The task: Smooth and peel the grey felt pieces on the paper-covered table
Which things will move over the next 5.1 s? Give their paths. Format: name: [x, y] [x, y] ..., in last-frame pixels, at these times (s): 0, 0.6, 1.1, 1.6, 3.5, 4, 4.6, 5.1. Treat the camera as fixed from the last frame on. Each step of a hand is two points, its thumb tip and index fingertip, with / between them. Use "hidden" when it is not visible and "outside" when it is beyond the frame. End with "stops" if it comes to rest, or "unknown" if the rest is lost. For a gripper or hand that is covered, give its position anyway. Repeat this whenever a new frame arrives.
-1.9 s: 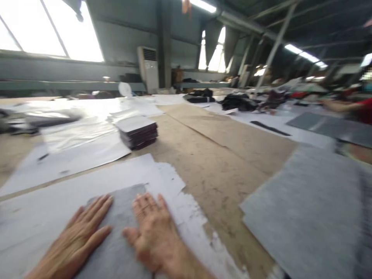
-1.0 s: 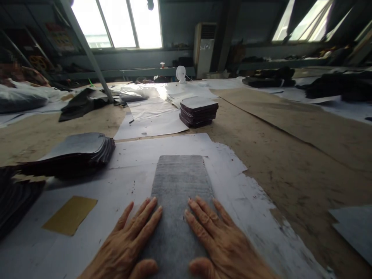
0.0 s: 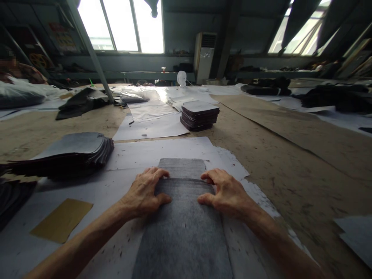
stack of grey felt pieces: [183, 232] [186, 226] [203, 233] [274, 261] [231, 241] [241, 241] [250, 259] [250, 258]
left hand: [169, 195]/[169, 178] [168, 196]/[167, 189] [182, 192]/[185, 190] [251, 180]/[245, 174] [228, 189]/[229, 180] [242, 207]/[233, 206] [225, 217]/[221, 198] [222, 218]/[212, 201]
right hand: [201, 196]/[202, 180] [209, 190]/[205, 184] [241, 208]/[236, 186] unknown

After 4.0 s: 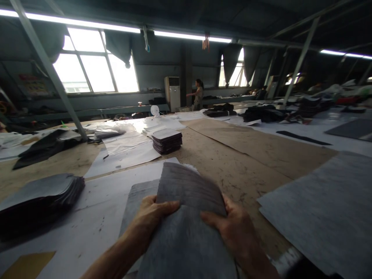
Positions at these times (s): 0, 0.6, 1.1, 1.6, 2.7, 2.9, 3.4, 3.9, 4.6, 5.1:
stack of grey felt pieces: [187, 231] [205, 249] [205, 248] [205, 245] [205, 245] [205, 244] [205, 244] [204, 239] [205, 238] [205, 235]
left hand: [181, 202]/[179, 205] [183, 220]/[180, 205] [181, 222]/[174, 210] [182, 226]/[176, 219] [178, 221]/[173, 228] [177, 221]/[176, 217] [179, 218]/[173, 223] [179, 214]/[172, 225] [178, 217]/[176, 212] [178, 215]/[169, 219]
right hand: [208, 214]/[205, 201] [225, 232]/[224, 215] [225, 228]/[230, 237] [224, 225]/[231, 234] [225, 223]/[230, 232] [224, 224]/[226, 219] [224, 222]/[233, 225] [228, 222]/[237, 229] [227, 223]/[231, 219] [229, 220]/[242, 227]

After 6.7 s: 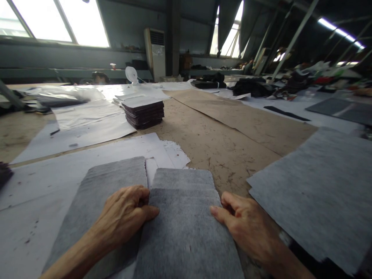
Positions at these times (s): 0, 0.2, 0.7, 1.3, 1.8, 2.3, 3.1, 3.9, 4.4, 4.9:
left hand: [153, 206]/[141, 212] [153, 205]/[141, 212] [152, 206]/[150, 194] [152, 207]/[156, 179] [152, 205]/[157, 179] [152, 206]/[159, 182] [152, 207]/[161, 185] [152, 208]/[162, 181] stops
right hand: [215, 207]/[232, 218] [216, 207]/[231, 217] [215, 207]/[220, 199] [208, 202]/[202, 176] [211, 191]/[227, 205] [213, 196]/[226, 208] [210, 182]/[224, 193] [211, 189]/[223, 197] [213, 180]/[215, 177] [204, 178]/[207, 182]

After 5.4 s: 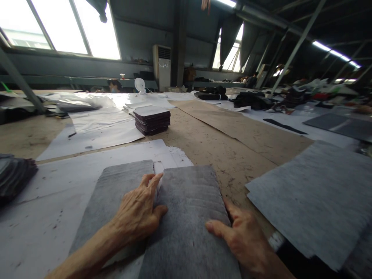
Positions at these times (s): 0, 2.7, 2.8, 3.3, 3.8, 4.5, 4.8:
stack of grey felt pieces: [189, 226] outside outside outside outside outside outside
left hand: [161, 203]/[161, 175] outside/[371, 206] outside outside outside/[370, 172] outside/[365, 173] outside/[363, 172]

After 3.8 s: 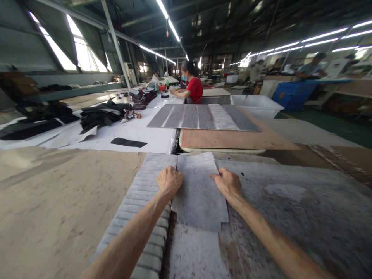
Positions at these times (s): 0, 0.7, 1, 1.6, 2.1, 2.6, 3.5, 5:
left hand: [179, 173]/[174, 173] [178, 174]/[173, 173] [178, 174]/[173, 174] [180, 174]/[173, 175] [180, 172]/[175, 171] [209, 226]/[195, 193] [187, 209]/[195, 191] [181, 174]/[177, 172]
right hand: [212, 174]/[215, 175] [211, 172]/[216, 172] [211, 172]/[216, 173] [211, 173]/[216, 170] [213, 174]/[217, 174] [210, 176]/[213, 169] [198, 202]/[193, 187] [208, 178]/[215, 179]

